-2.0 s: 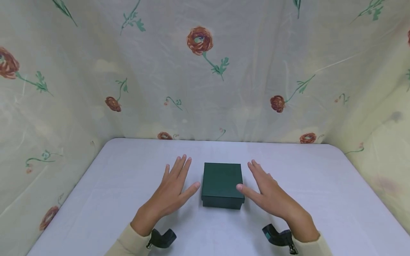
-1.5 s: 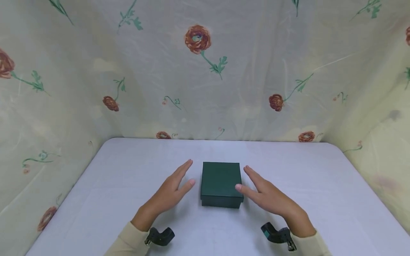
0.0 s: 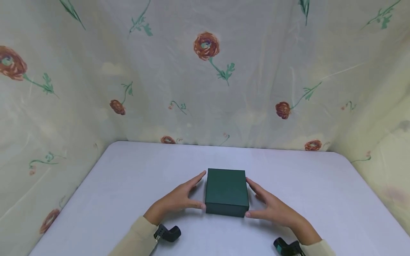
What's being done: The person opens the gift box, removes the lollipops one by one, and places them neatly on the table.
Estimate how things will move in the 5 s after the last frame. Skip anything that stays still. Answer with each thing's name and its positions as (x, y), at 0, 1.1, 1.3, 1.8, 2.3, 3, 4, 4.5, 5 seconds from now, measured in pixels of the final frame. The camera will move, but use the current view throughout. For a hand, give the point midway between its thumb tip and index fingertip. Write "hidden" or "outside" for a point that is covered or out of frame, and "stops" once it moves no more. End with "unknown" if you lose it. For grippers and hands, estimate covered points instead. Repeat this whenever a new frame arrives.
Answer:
dark green box lid: (227, 188) (227, 187) (227, 186) (228, 185) (229, 181) (213, 170) (181, 156) (173, 150) (165, 154)
left hand: (211, 184) (212, 182) (212, 182) (212, 180) (212, 177) (196, 167) (165, 153) (159, 150) (152, 153)

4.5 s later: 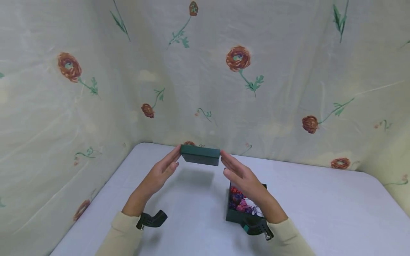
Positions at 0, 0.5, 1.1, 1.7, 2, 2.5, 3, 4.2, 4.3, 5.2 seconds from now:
dark green box lid: (201, 154) (192, 158) (189, 164) (187, 165) (186, 165) (186, 167) (184, 169) stops
left hand: (186, 153) (179, 155) (178, 158) (175, 159) (173, 158) (171, 159) (170, 165) (172, 170) (172, 169) (167, 164)
right hand: (227, 158) (217, 157) (213, 158) (215, 158) (217, 158) (217, 163) unknown

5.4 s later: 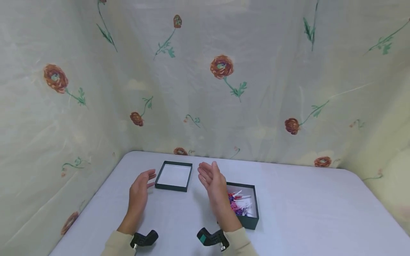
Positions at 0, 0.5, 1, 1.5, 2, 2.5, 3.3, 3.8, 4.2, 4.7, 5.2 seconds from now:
purple lollipop: (228, 200) (228, 200) (228, 200) (228, 200) (228, 200) (228, 200) (227, 201) (226, 199) (226, 197) (227, 193) (244, 184)
left hand: (160, 169) (178, 168) (196, 169) (218, 178) (226, 187) (228, 192) stops
right hand: (212, 160) (217, 158) (224, 170) (232, 174) (231, 183) (229, 189) (228, 196) (228, 195) (228, 193) (231, 190) (244, 181)

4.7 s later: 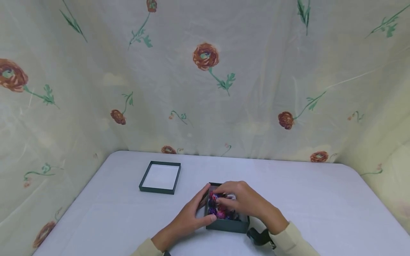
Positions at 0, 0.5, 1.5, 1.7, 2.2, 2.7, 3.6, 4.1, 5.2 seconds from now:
purple lollipop: (215, 197) (233, 186) (263, 183) (266, 185) (267, 188) (269, 190) stops
right hand: (219, 193) (234, 183) (261, 180) (263, 181) (265, 183) stops

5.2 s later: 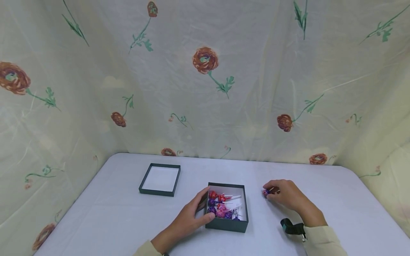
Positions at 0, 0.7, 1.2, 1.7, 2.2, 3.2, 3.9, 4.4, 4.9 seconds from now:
right hand: (265, 188) (265, 188) (262, 184) (252, 182) (241, 182) (224, 197) (222, 206) stops

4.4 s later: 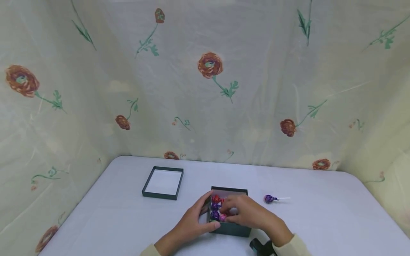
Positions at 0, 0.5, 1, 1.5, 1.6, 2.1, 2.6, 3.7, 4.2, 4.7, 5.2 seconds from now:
pink lollipop: (223, 218) (224, 217) (223, 215) (222, 213) (222, 212) (225, 206) (232, 199) (250, 191) (261, 192) (266, 196) (272, 200)
right hand: (226, 212) (226, 212) (226, 210) (225, 207) (225, 207) (227, 201) (233, 195) (250, 187) (260, 189) (265, 192) (270, 196)

